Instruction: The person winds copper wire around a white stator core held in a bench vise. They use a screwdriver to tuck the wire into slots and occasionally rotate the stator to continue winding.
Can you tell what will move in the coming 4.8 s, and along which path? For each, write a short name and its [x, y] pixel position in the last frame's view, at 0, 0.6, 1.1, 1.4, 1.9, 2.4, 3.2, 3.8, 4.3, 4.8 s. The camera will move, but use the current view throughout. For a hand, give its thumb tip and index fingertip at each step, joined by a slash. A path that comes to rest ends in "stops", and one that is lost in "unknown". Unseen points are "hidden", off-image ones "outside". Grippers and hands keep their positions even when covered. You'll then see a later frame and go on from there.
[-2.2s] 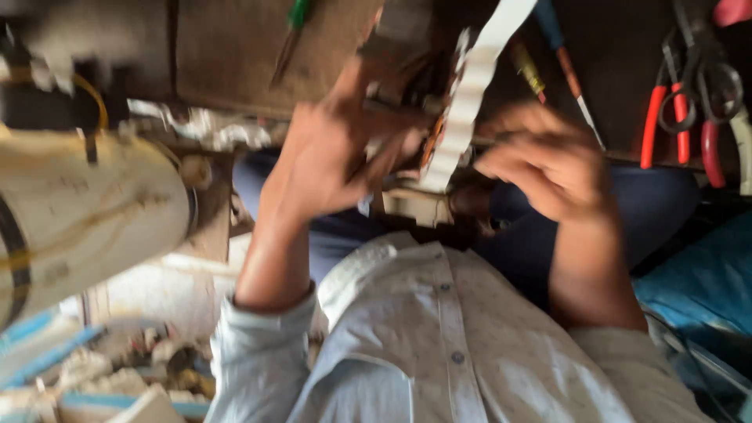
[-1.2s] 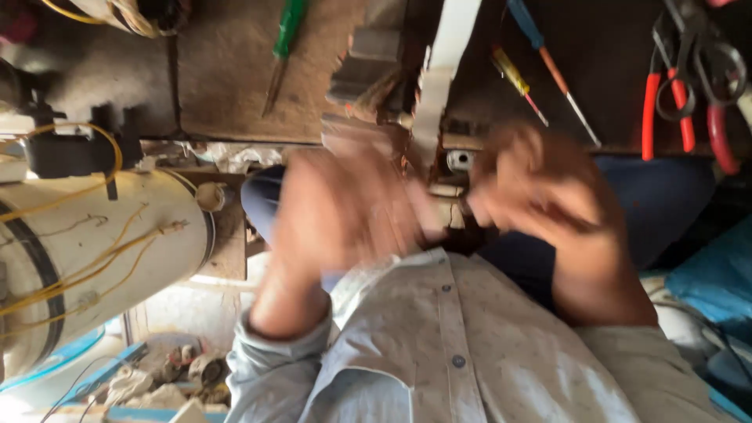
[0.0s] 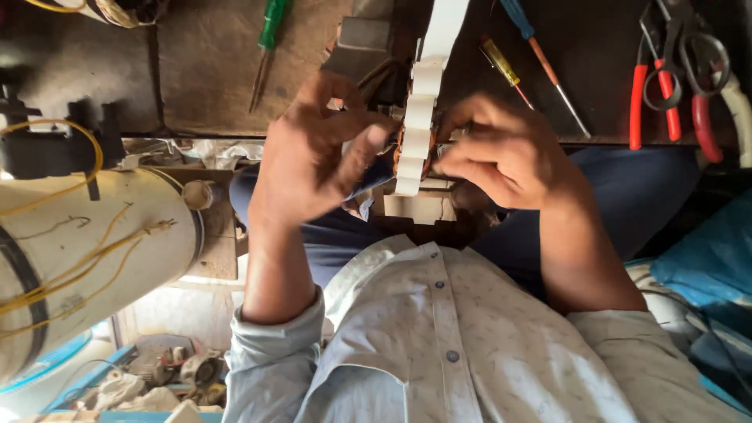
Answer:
blue-handled screwdriver with orange shaft: [542, 56] [542, 56] [542, 56] [542, 56] [542, 56] [630, 70] [580, 174] [578, 191] [535, 101] [572, 147]
left hand: [381, 170]/[386, 149] [369, 156]/[371, 137] [382, 150]/[381, 133] [362, 165]/[363, 122] [331, 179]/[375, 124] [369, 181]/[368, 125] [376, 143]/[369, 146] [410, 199]/[365, 142] [395, 201]/[355, 134] [397, 213]/[357, 143]
right hand: [496, 197]/[487, 189] [520, 182]/[501, 175] [479, 179]/[476, 168] [655, 137]/[650, 122] [545, 91]/[563, 64] [605, 93]/[610, 68] [537, 153]/[504, 159] [518, 171]/[493, 165] [497, 115]/[501, 116] [478, 143]/[496, 142]

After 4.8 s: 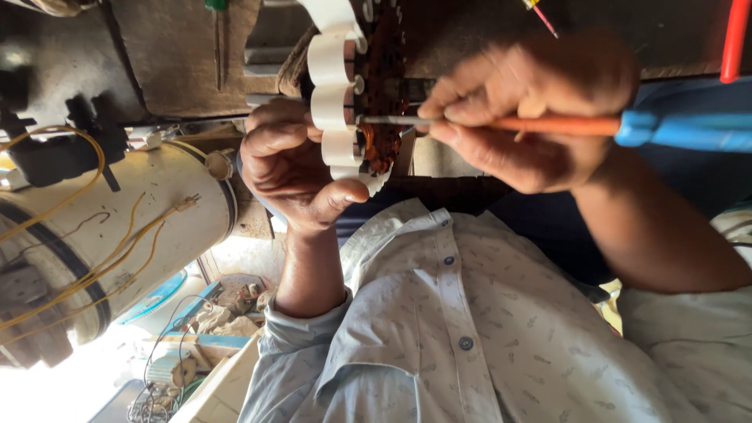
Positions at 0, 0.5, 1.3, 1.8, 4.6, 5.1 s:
blue-handled screwdriver with orange shaft: [570, 125] [551, 187] [579, 154] [566, 182] outside outside
left hand: [361, 206]/[300, 130] [358, 206]/[303, 130] [334, 185]/[301, 140] [344, 178]/[317, 144] [291, 279]/[235, 100] [254, 257]/[230, 104]
right hand: [447, 116]/[472, 112] [430, 152]/[458, 148] [483, 141]/[507, 137] [474, 158]/[488, 149] unknown

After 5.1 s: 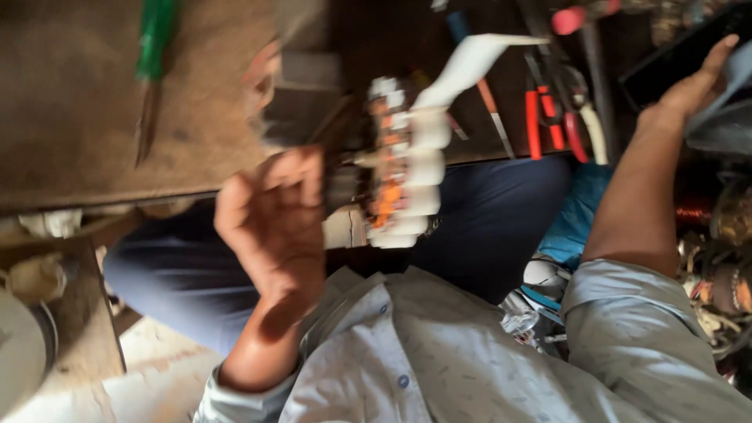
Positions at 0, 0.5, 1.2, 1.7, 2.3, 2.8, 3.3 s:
left hand: [261, 351]/[230, 175] [239, 328]/[199, 167] [236, 316]/[212, 171] [241, 309]/[221, 170] [251, 305]/[227, 164] [295, 283]/[237, 175] [303, 282]/[253, 183]
right hand: outside outside/[751, 20] outside [721, 22]/[747, 19] [725, 11]/[737, 8] unknown

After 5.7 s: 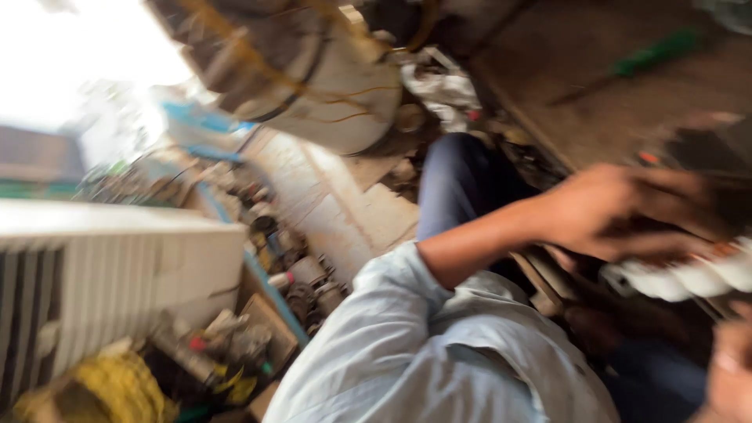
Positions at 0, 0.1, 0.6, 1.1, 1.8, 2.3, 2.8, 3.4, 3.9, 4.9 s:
thin copper wire: hidden [715, 308] outside outside [673, 326] [665, 328] [683, 330] [663, 337] [644, 331] [734, 341]
left hand: [678, 256]/[709, 241] [666, 253]/[695, 239] outside [693, 365]/[741, 343] outside/[673, 408] [638, 386]/[640, 360] outside outside/[614, 417] [572, 333]/[621, 269] [685, 266]/[712, 238]
right hand: outside/[728, 323] outside/[728, 333] outside outside [683, 421]/[671, 400] outside/[685, 402] outside outside [685, 376]/[680, 365] outside

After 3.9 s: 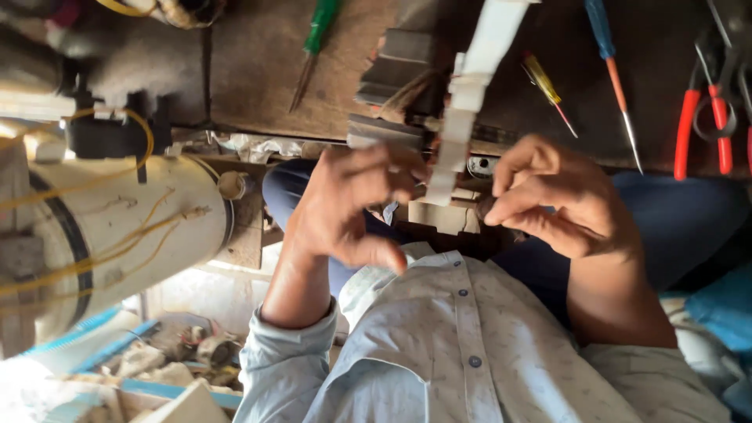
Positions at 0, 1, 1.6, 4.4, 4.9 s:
thin copper wire: [466, 216] [507, 179] [446, 144] [556, 163] [593, 137]
left hand: [412, 273]/[406, 194] [435, 158]/[434, 124] [397, 145]/[420, 139] [474, 142]/[459, 141] [479, 139]/[464, 139]
right hand: [511, 224]/[501, 220] [553, 189]/[552, 182] [487, 198]/[505, 196] unknown

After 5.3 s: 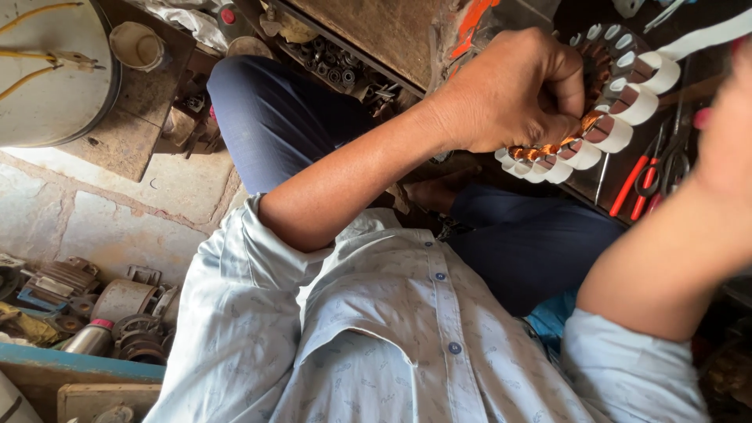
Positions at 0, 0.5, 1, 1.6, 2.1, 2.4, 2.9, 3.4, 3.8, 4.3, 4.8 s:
thin copper wire: [652, 115] [527, 236] [467, 328] [490, 317] [496, 171] [494, 172] [528, 207] [562, 171] hidden hidden hidden
left hand: [569, 125]/[561, 117] [537, 141]/[538, 131] [556, 164]/[571, 147] [559, 167]/[565, 152] [538, 154]/[539, 145] [540, 144]/[540, 138] [499, 230]/[517, 233] [527, 181]/[542, 123] [508, 158]/[524, 82] [603, 296]/[630, 255] [588, 123]/[589, 101]
right hand: [696, 95]/[713, 100] [498, 335]/[505, 308] [476, 344]/[496, 307] [500, 353]/[521, 318] [471, 212]/[565, 164] [464, 208]/[554, 154] [542, 229]/[526, 195] [595, 185]/[586, 185] [615, 191]/[605, 196] [701, 300]/[673, 285] [704, 275]/[667, 248]

